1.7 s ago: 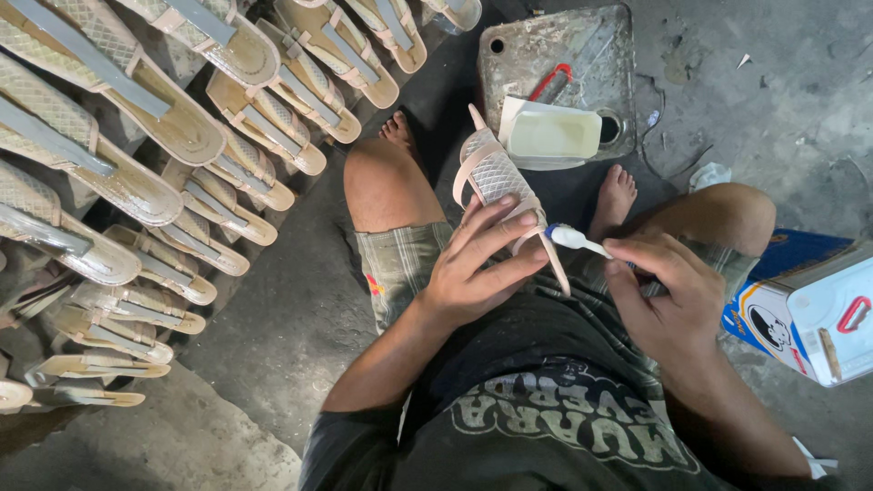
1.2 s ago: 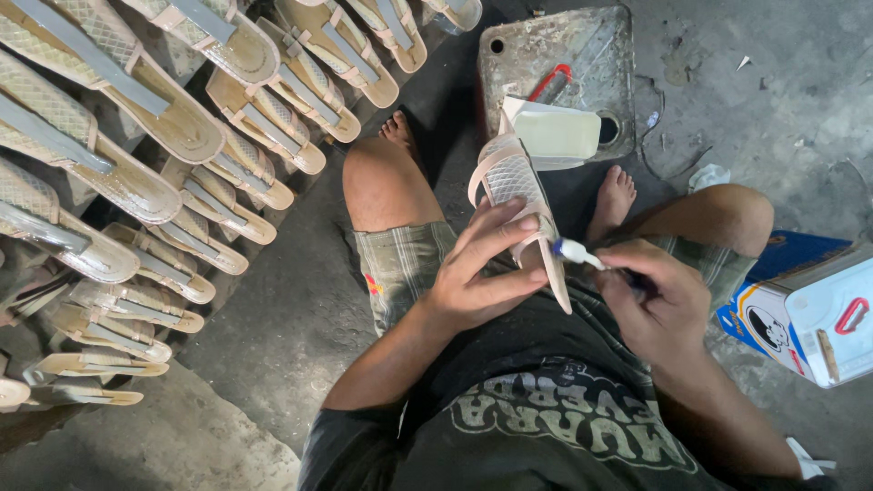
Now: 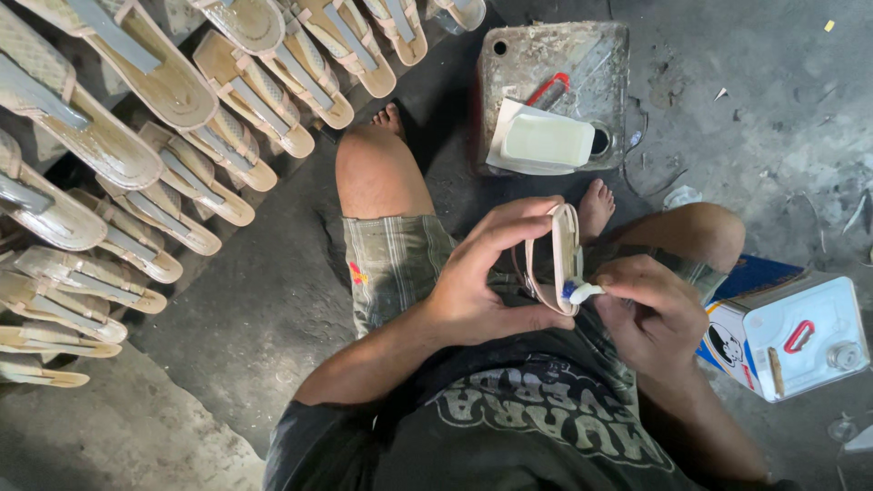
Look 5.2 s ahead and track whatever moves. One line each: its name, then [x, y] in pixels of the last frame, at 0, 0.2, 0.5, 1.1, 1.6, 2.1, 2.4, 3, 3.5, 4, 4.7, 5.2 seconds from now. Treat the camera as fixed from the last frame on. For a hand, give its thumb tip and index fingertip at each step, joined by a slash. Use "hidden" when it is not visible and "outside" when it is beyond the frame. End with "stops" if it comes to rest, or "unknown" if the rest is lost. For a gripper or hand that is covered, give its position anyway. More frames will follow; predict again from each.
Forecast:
white and blue toothbrush: [593, 289] [600, 288] [599, 286] [651, 315] [593, 146] [608, 224] [590, 247] [589, 258] [591, 271] [563, 320] [614, 315] [596, 262]
beige sandal with woven strap: [561, 262] [563, 265] [565, 278] [558, 304] [502, 263] [529, 272] [552, 282] [552, 292] [552, 295] [510, 259] [512, 206] [508, 164]
left hand: [564, 323]/[546, 227] [562, 330]/[547, 225] [554, 339]/[549, 222] [528, 272]/[549, 205] [463, 206]/[516, 222] [506, 230]/[516, 183] [539, 266]/[545, 201] [537, 272]/[541, 206] [535, 268]/[541, 203] [464, 216]/[485, 170] [453, 175]/[487, 125] [464, 214]/[549, 192]
right hand: [598, 289]/[607, 280] [606, 285]/[615, 277] [607, 283]/[614, 274] [657, 301]/[652, 281] [582, 157]/[580, 148] [617, 234]/[614, 221] [597, 254]/[602, 242] [600, 260]/[606, 250] [610, 273]/[612, 261] [581, 316]/[583, 302] [567, 327]/[557, 293] [550, 279]/[545, 256]

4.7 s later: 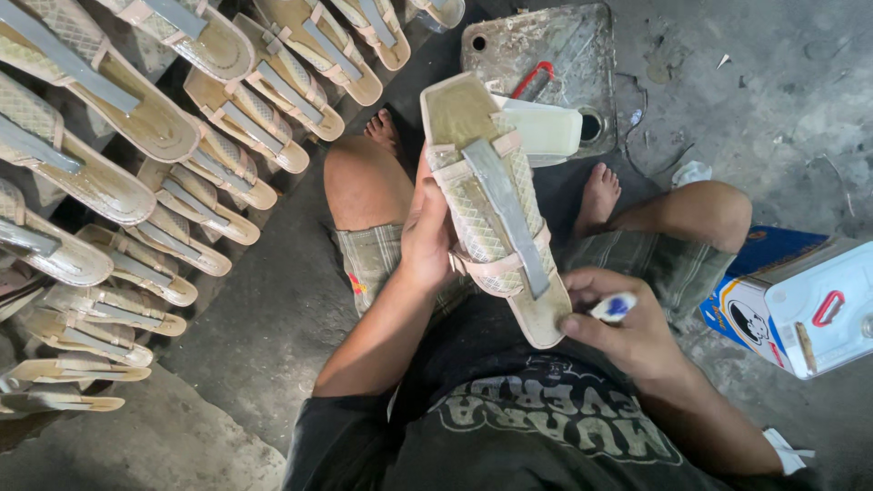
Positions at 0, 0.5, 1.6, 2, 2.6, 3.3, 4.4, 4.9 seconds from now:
white and blue toothbrush: [610, 308] [590, 253] [582, 217] [577, 211] [559, 271] [563, 270] [555, 316] [658, 269]
beige sandal with woven strap: [492, 209] [488, 164] [518, 203] [532, 220] [519, 208] [507, 203] [498, 184] [538, 201]
left hand: [425, 186]/[458, 129] [446, 220]/[531, 189] [477, 232]/[527, 239] [496, 262]/[537, 277] [489, 250]/[540, 271] [484, 262]/[528, 240] [467, 231]/[535, 261] [541, 272]/[522, 226]
right hand: [563, 324]/[551, 289] [544, 276]/[538, 252] [592, 224]/[595, 211] [590, 216]/[596, 205] [575, 265]/[579, 261] [587, 269]/[584, 259] [569, 313]/[570, 301] [595, 230]/[625, 231]

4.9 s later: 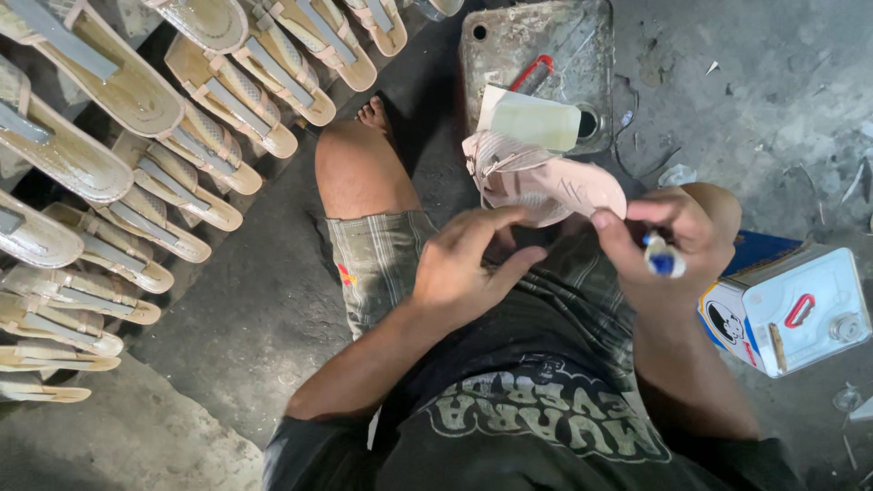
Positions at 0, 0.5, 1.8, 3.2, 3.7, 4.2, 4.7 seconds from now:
white and blue toothbrush: [660, 254] [587, 134] [564, 248] [599, 214] [597, 211] [593, 113] [601, 164]
beige sandal with woven strap: [543, 180] [497, 187] [518, 195] [531, 267] [496, 285] [483, 229] [485, 224]
left hand: [541, 253]/[524, 205] [517, 221]/[452, 140] [527, 256]/[512, 246] [529, 282]/[547, 186] [512, 263]/[540, 159] [472, 185]/[477, 163] [461, 188]/[479, 174]
right hand: [599, 212]/[630, 215] [596, 156]/[601, 136] [579, 257]/[577, 242] [603, 221]/[616, 211] [613, 209]/[621, 199] [611, 128]/[606, 110] [613, 168]/[614, 162]

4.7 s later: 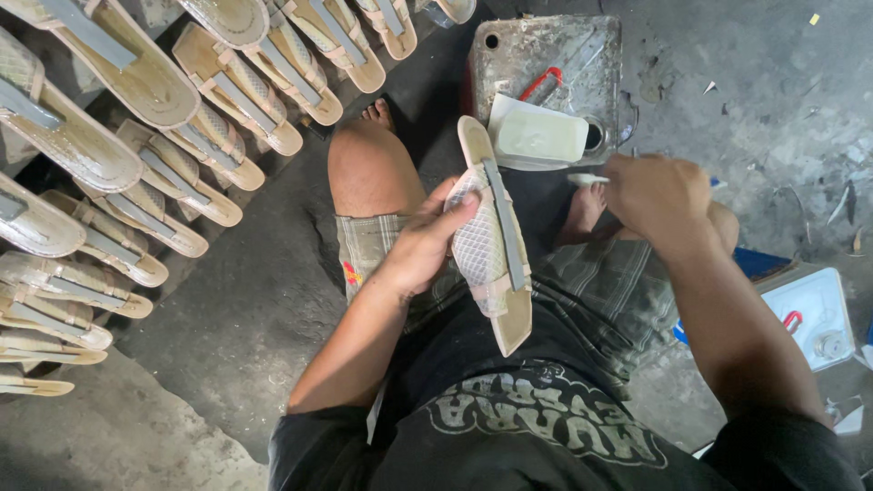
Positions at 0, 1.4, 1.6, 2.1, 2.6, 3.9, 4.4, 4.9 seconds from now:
white and blue toothbrush: [603, 180] [586, 260] [589, 260] [584, 138] [611, 197] [573, 289] [579, 328] [575, 332]
beige sandal with woven strap: [492, 237] [533, 266] [536, 267] [515, 264] [501, 242] [519, 232] stops
left hand: [470, 202]/[486, 189] [521, 246]/[542, 224] [525, 252]/[544, 229] [473, 216]/[514, 209] [476, 215]/[496, 202] [503, 219]/[520, 190] [494, 207]/[514, 199] [491, 208]/[514, 194]
right hand: [615, 184]/[616, 178] [596, 257]/[606, 248] [604, 258]/[609, 247] [582, 147]/[579, 139] [617, 202]/[620, 194] [586, 290]/[589, 281] [594, 318]/[599, 306] [590, 322]/[596, 313]

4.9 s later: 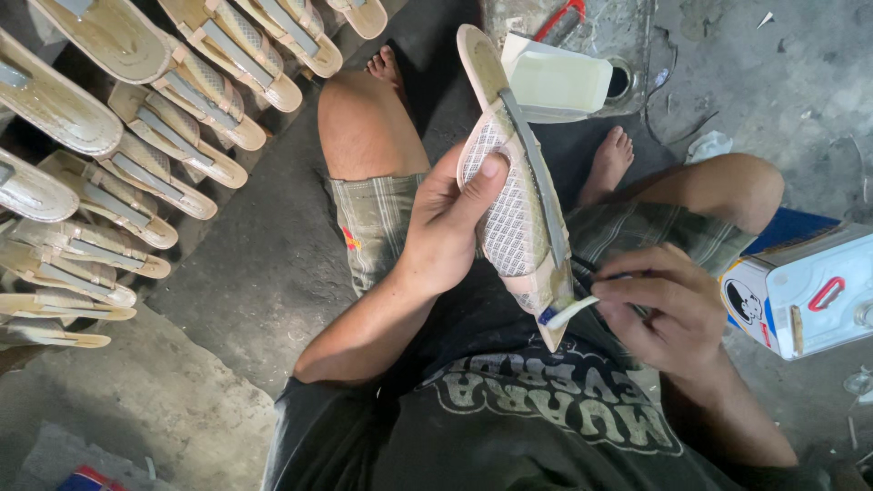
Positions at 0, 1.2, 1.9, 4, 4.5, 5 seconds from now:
white and blue toothbrush: [581, 304] [525, 64] outside hidden [708, 157] [726, 17]
beige sandal with woven strap: [518, 194] [440, 42] outside hidden hidden hidden
beige sandal with woven strap: hidden hidden hidden [500, 218] [526, 192] [579, 222]
left hand: [490, 168]/[517, 151] [452, 77]/[473, 67] [467, 84]/[484, 86] [496, 231]/[422, 169] [560, 230]/[499, 137] [602, 258]/[548, 194]
right hand: [599, 294]/[605, 284] [498, 106]/[509, 17] outside unknown

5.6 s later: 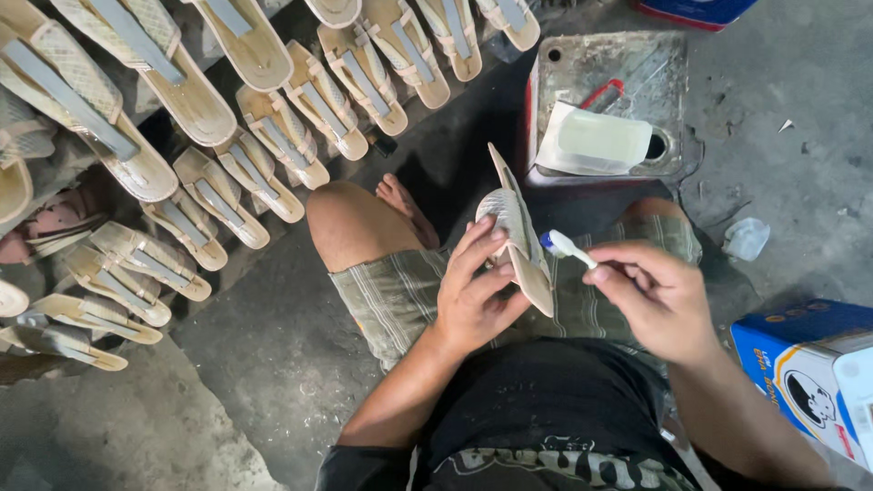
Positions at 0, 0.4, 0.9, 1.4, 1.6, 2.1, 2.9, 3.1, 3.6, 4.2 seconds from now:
white and blue toothbrush: [584, 256] [577, 275] [578, 281] [580, 298] [577, 301] [582, 309] [595, 317] [612, 318] [619, 130] [649, 212]
beige sandal with woven strap: [516, 230] [513, 237] [527, 246] [536, 264] [548, 281] [547, 296] [551, 330] [554, 337] [513, 315] [513, 291]
left hand: [541, 289]/[510, 265] [542, 292]/[523, 288] [545, 311]/[528, 305] [558, 325]/[531, 287] [560, 340]/[523, 280] [562, 361]/[520, 266] [544, 370]/[536, 253] [545, 367]/[539, 252] [468, 265]/[514, 261] [476, 264]/[475, 220]
right hand: [603, 274]/[596, 251] [587, 285]/[584, 271] [589, 295]/[590, 283] [589, 300]/[592, 286] [589, 301]/[594, 290] [595, 303]/[601, 293] [611, 303]/[613, 295] [629, 313]/[626, 305] [627, 138]/[627, 132] [658, 221]/[654, 209]

